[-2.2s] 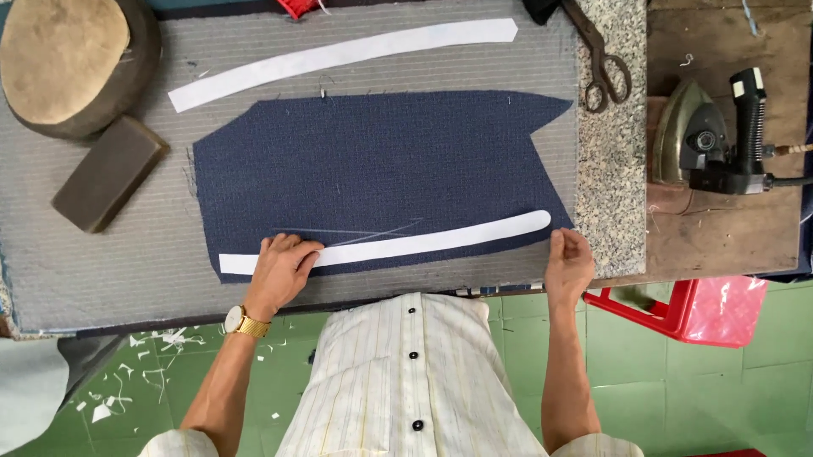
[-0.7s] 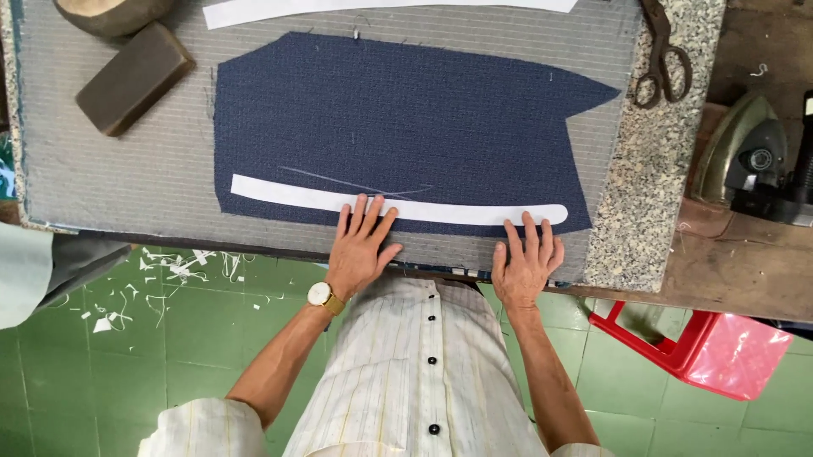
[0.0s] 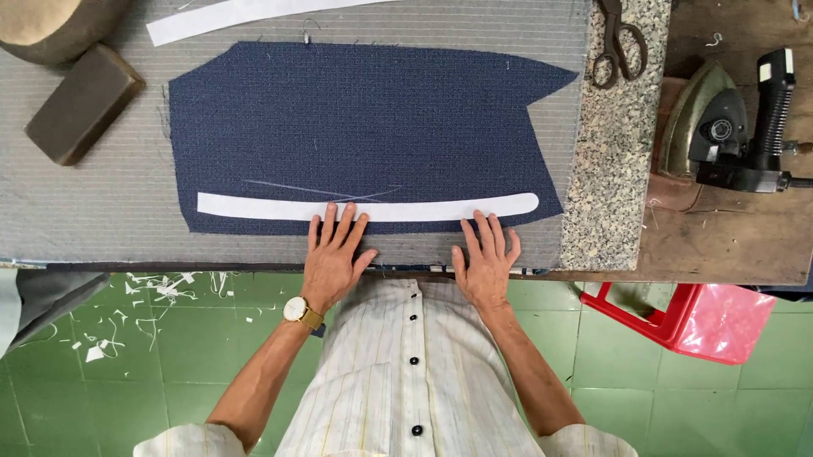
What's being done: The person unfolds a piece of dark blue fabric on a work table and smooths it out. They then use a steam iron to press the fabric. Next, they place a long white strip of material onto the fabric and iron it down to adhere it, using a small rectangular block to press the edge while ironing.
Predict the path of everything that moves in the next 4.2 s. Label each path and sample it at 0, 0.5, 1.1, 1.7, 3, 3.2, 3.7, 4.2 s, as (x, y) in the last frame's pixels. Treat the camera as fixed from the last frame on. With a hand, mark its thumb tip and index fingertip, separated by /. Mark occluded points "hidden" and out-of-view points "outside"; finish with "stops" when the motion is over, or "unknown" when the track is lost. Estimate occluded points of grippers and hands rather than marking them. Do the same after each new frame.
left hand: (375, 251)/(367, 215) (377, 251)/(367, 213) (382, 247)/(373, 210) (383, 254)/(374, 216) (355, 255)/(340, 219) (349, 256)/(334, 219) (336, 253)/(326, 219) (349, 258)/(337, 220)
right hand: (455, 245)/(461, 221) (515, 234)/(531, 214) (497, 236)/(511, 213) stops

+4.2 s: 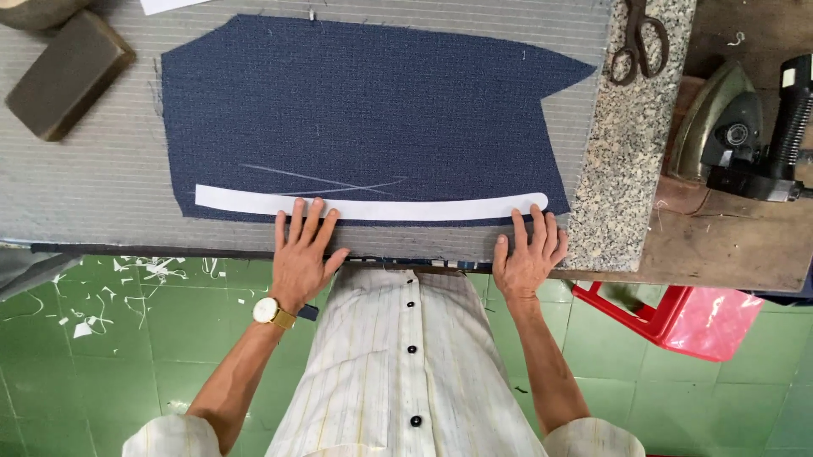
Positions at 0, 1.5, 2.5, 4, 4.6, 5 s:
left hand: (350, 248)/(338, 209) (417, 249)/(414, 206) (413, 248)/(414, 207) (422, 246)/(418, 213) (441, 243)/(425, 218) (440, 246)/(425, 218)
right hand: (503, 234)/(514, 210) (503, 236)/(517, 208) (504, 233)/(514, 208) (499, 234)/(514, 207) (765, 145)/outside (772, 90)/(781, 96)

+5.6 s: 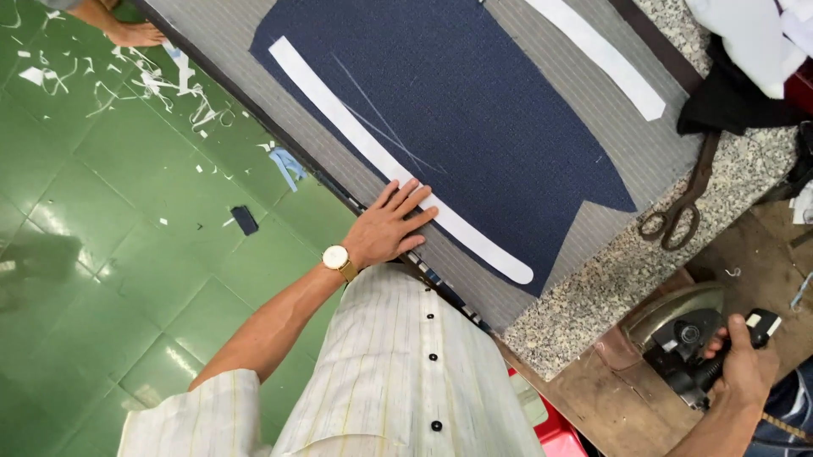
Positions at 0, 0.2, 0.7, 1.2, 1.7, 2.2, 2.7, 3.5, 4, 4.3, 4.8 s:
steam iron with black handle: (692, 340) (689, 339) (652, 346) (518, 279) (542, 283) (495, 244) (485, 238) (478, 226) (452, 214) stops
left hand: (426, 239)/(440, 207) (425, 240)/(438, 208) (426, 241)/(438, 209) (430, 239)/(443, 209) (429, 239)/(442, 208) (419, 232)/(427, 195) (386, 193)/(389, 159) (381, 190)/(389, 158) (384, 203)/(377, 189) (463, 255)/(447, 226) (461, 244)/(448, 231)
right hand: (733, 317)/(739, 326) (738, 316)/(739, 331) (668, 317)/(678, 312) (493, 284)/(518, 255) (513, 287)/(531, 273) (458, 250)/(478, 232) (449, 242)/(464, 222) (435, 233)/(455, 213) (405, 197)/(424, 190) (407, 194)/(418, 189) (404, 200)/(420, 188)

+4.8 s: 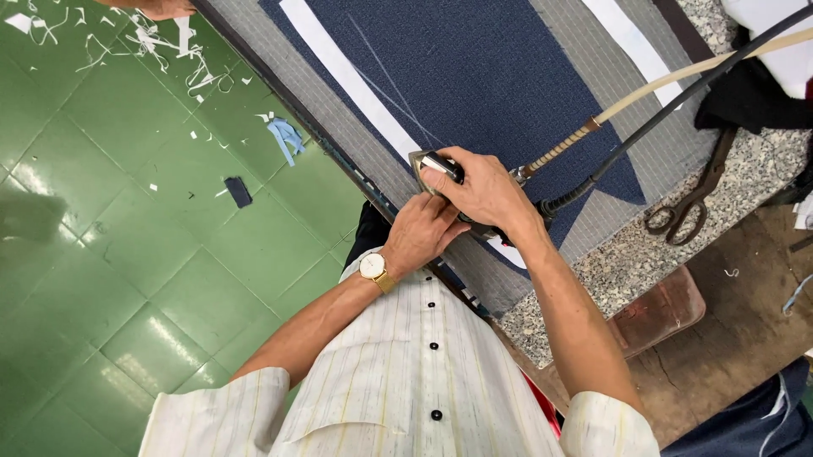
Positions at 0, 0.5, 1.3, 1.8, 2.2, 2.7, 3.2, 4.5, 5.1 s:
steam iron with black handle: (462, 193) (474, 203) (476, 189) (403, 113) (383, 93) (455, 182) (543, 265) (354, 55) (357, 63)
left hand: (471, 224)/(458, 210) (386, 170)/(386, 137) (364, 128)/(376, 93) (341, 91)/(350, 60) (322, 53)/(334, 41) (329, 62)/(337, 44) (325, 68)/(335, 44) (298, 39)/(309, 9) (295, 36)/(307, 12)
right hand: (421, 170)/(434, 161) (431, 196)/(448, 176) (442, 203)/(461, 188) (361, 119)/(386, 107) (336, 89)/(360, 77) (414, 185)/(431, 183) (517, 280)/(533, 273) (310, 58)/(343, 59) (307, 55)/(335, 47)

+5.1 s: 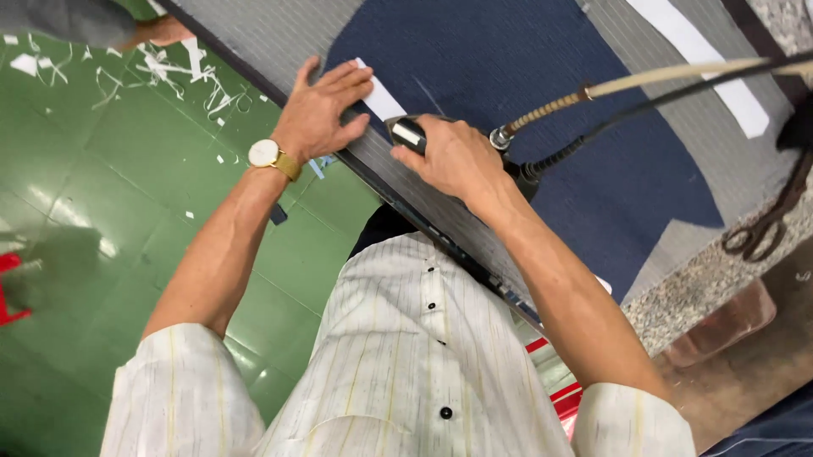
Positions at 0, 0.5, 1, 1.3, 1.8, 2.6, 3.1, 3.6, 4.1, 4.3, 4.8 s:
steam iron with black handle: (445, 150) (600, 275) (621, 295) (565, 254) (441, 144) (582, 261) (627, 302) (628, 300) (622, 299) (599, 284) (460, 174)
left hand: (369, 118)/(374, 85) (376, 116)/(375, 83) (372, 119)/(373, 85) (364, 115)/(374, 89) (349, 106)/(370, 87) (348, 96)/(367, 87) (354, 100)/(372, 86) (354, 100)/(372, 85) (350, 100)/(369, 86) (350, 102)/(368, 89) (348, 108)/(366, 88)
right hand: (397, 152)/(416, 131) (562, 290)/(572, 268) (589, 313)/(608, 281) (530, 273)/(539, 248) (379, 144)/(402, 128) (537, 270)/(545, 260) (599, 311)/(614, 300) (598, 311)/(617, 303) (592, 311)/(617, 293) (569, 294)/(593, 276) (419, 169)/(444, 160)

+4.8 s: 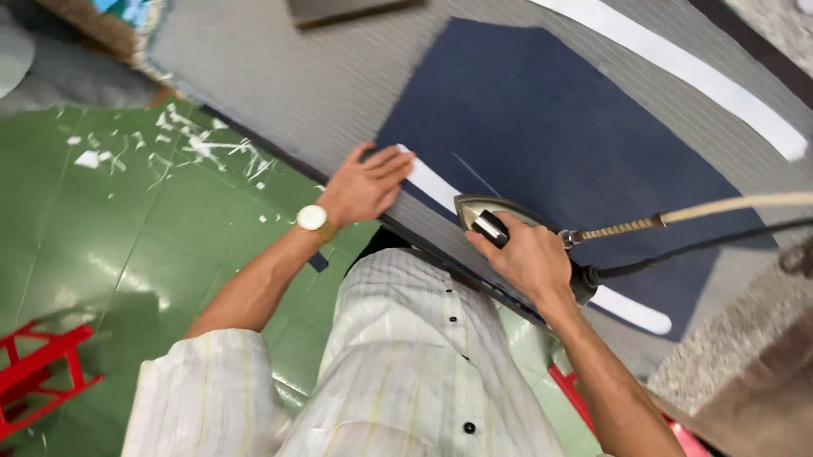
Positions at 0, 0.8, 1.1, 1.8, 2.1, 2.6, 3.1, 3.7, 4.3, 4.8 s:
steam iron with black handle: (513, 237) (468, 207) (457, 192) (390, 129) (426, 159) (544, 253) (621, 309) (569, 278) (680, 336) (707, 347)
dark rectangular wooden block: (353, 6) (353, 6) (353, 6) (353, 6) outside (416, 105) (469, 211) (417, 176) (422, 174) (427, 181)
left hand: (401, 187)/(415, 167) (374, 173)/(382, 149) (329, 125)/(329, 100) (340, 32)/outside (371, 19)/outside (397, 142)/(409, 77) (441, 225)/(480, 184) (392, 185)/(429, 147) (396, 182)/(434, 147) (401, 183)/(443, 149)
right hand: (475, 239)/(495, 224) (436, 209)/(462, 200) (423, 204)/(445, 194) (333, 127)/(374, 119) (367, 151)/(393, 146) (498, 251)/(514, 250) (581, 306)/(593, 308) (516, 283)/(528, 267) (631, 347)/(633, 333) (675, 360)/(689, 351)

